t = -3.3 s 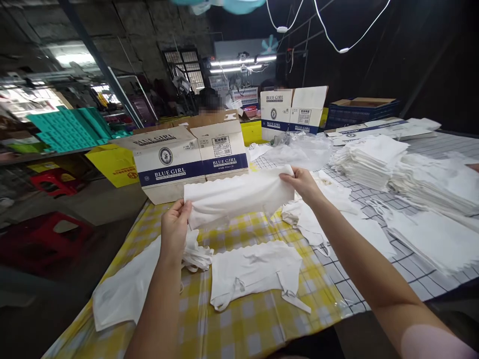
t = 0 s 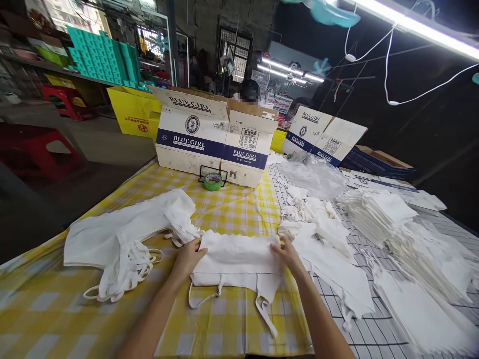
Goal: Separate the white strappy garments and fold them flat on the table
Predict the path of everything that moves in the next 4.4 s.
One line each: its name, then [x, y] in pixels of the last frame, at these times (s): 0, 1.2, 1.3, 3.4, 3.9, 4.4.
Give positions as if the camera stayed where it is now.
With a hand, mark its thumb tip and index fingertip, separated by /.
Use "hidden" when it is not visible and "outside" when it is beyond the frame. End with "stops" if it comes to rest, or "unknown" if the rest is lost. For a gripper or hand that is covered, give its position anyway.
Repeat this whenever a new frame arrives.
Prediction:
white strappy camisole: [238, 261] [268, 173] [264, 167] hidden hidden hidden
stack of white camisoles: [127, 239] [127, 239] [127, 239] [138, 228] [223, 208] [293, 202]
left hand: [208, 250]/[209, 244] [209, 149]/[211, 150] [202, 145]/[205, 145] [98, 226]/[84, 219] unknown
right hand: [272, 247]/[273, 248] [322, 163]/[315, 159] [318, 159]/[310, 157] [162, 205]/[165, 200] [250, 208]/[247, 197] [334, 191]/[330, 180]

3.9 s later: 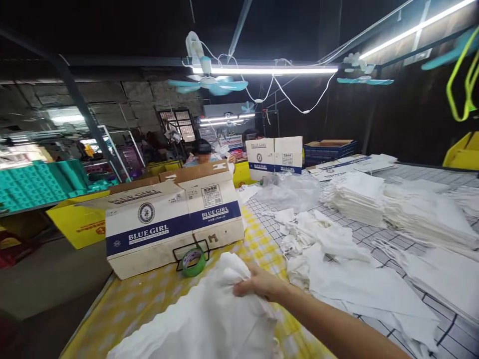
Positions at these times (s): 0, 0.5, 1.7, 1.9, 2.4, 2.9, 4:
stack of white camisoles: [206, 321] [283, 250] [262, 217] stops
white scalloped camisole: hidden hidden [297, 225] [291, 215] [289, 203] [284, 242] [295, 338]
right hand: [239, 295]/[232, 277] [310, 216]/[301, 205] [289, 208]/[291, 209] [291, 201]/[293, 203] [299, 191]/[299, 193] [290, 223]/[288, 228] [302, 283]/[299, 289]

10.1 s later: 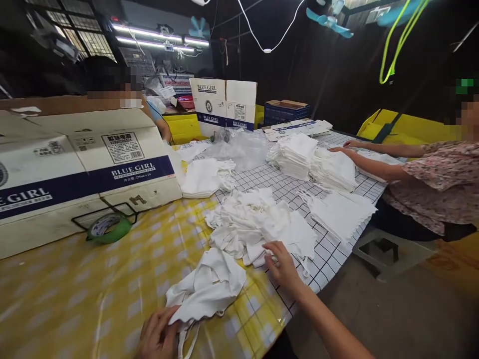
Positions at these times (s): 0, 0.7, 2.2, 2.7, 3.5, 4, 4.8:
white scalloped camisole: [210, 286] [195, 306] [195, 313] [188, 341] [199, 341] [176, 322] [141, 332]
left hand: [175, 321]/[177, 309] [154, 340]/[156, 332] [167, 301]/[182, 287] [154, 346]/outside [201, 306]/[202, 308] [145, 290]/[147, 285] [28, 342]/[32, 341]
right hand: [269, 257]/[262, 246] [240, 285]/[229, 277] [217, 323]/[211, 319] [231, 331]/[218, 337] [233, 289]/[232, 293] [208, 277]/[210, 275] [226, 319]/[211, 307]

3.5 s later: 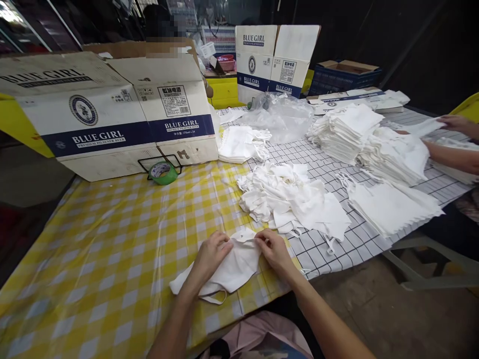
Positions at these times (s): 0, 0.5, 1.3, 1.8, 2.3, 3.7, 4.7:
white scalloped camisole: [228, 265] [217, 244] [194, 241] [176, 272] [176, 257] [151, 194] [140, 152]
left hand: [231, 243]/[231, 245] [195, 215]/[196, 213] [126, 222]/[128, 224] [73, 264]/[83, 264] [170, 245]/[189, 234] [36, 202]/[57, 203] outside
right hand: [258, 239]/[257, 241] [244, 220]/[244, 220] [260, 253]/[245, 241] [247, 200]/[256, 216] [189, 224]/[200, 220] [232, 153]/[239, 156] [232, 104]/[237, 105]

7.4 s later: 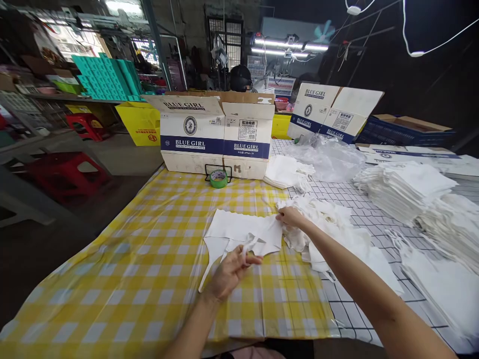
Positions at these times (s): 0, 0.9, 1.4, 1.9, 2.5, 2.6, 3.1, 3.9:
white scalloped camisole: [243, 234] [245, 193] [250, 157] [251, 154] [245, 161] [241, 167] [237, 273] [236, 273]
left hand: [246, 258]/[253, 255] [209, 179]/[205, 183] [196, 126]/[191, 130] [197, 122]/[193, 127] [193, 134]/[189, 139] [189, 146]/[187, 151] [187, 302]/[187, 306] [186, 305]/[187, 295]
right hand: [280, 217]/[284, 220] [285, 197]/[294, 199] [311, 142]/[317, 140] unknown

